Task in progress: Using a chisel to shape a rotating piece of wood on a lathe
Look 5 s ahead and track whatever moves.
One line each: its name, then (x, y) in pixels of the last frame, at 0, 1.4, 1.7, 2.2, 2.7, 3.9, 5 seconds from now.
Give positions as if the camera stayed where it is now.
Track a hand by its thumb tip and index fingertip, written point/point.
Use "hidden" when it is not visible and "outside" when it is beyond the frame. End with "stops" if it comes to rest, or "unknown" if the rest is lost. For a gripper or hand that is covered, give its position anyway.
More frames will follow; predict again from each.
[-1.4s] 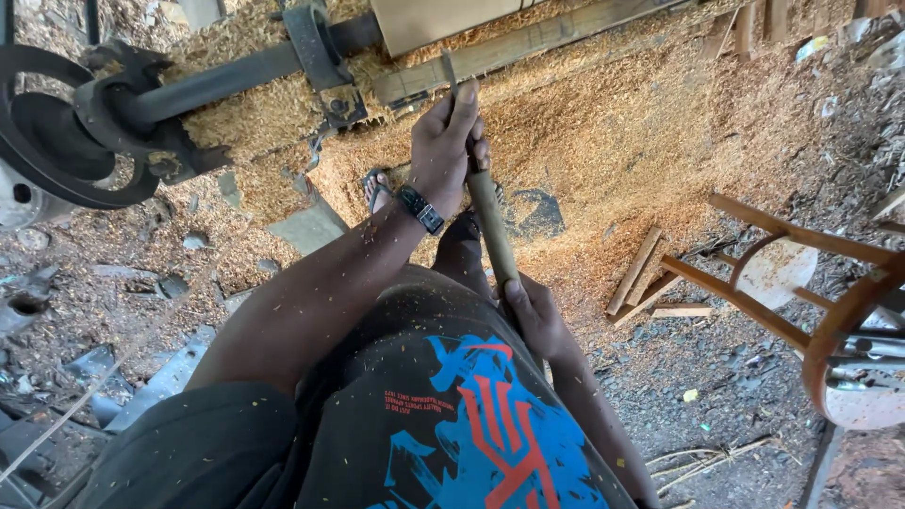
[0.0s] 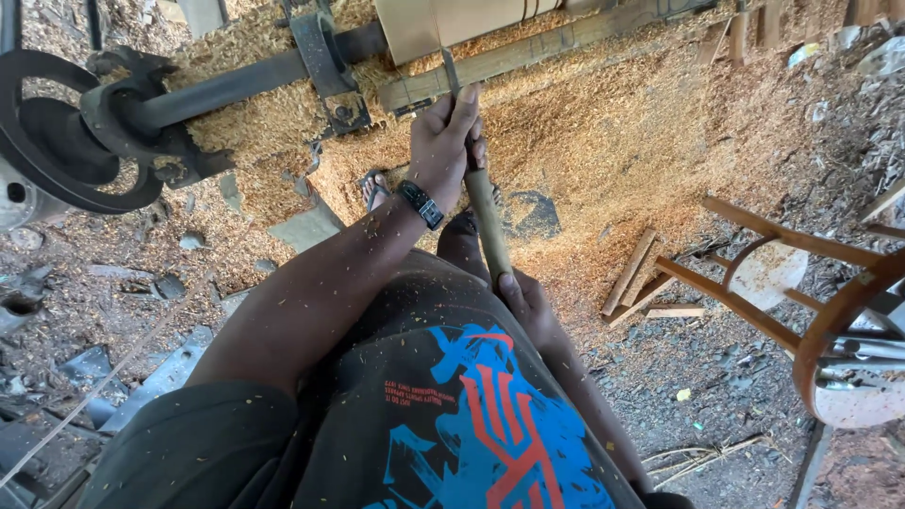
left hand: (473, 90)/(471, 123) (463, 100)/(481, 87) (455, 97)/(476, 86) (454, 94)/(478, 85) (459, 92)/(481, 85) (474, 88)/(473, 126) (455, 98)/(472, 88)
right hand: (504, 276)/(506, 303) (504, 274)/(505, 292) (500, 273)/(508, 291) (503, 270)/(507, 289) (503, 274)/(498, 294) (503, 271)/(501, 300) (495, 277)/(488, 302)

